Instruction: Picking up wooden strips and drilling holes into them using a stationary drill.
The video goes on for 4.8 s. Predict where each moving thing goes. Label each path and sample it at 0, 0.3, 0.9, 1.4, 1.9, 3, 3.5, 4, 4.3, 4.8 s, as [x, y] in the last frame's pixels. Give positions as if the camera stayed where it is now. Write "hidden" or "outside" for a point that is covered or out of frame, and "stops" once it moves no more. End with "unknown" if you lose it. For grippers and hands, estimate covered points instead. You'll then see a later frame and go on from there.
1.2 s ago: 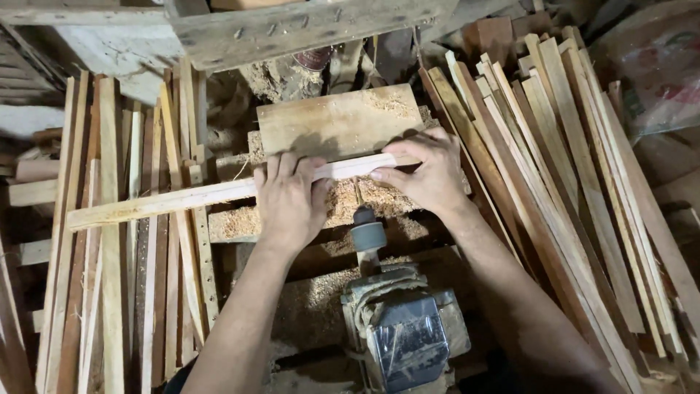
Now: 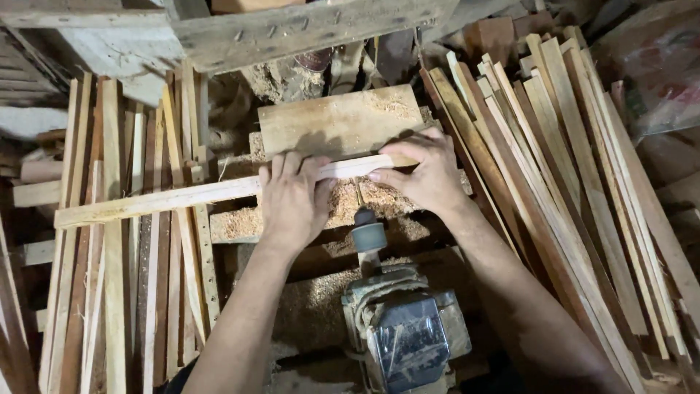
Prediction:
long pale wooden strip: [236, 189] [234, 191] [232, 196] [225, 193] [223, 196] [206, 197] [203, 202] [197, 202] [189, 199] [190, 204]

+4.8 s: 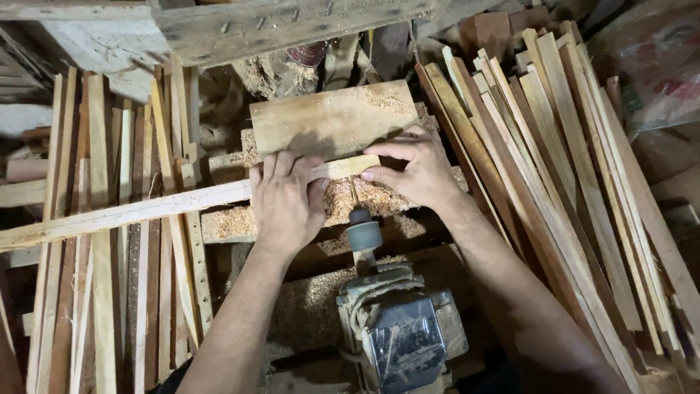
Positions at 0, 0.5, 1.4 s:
long pale wooden strip: [180, 204] [178, 207] [163, 206]

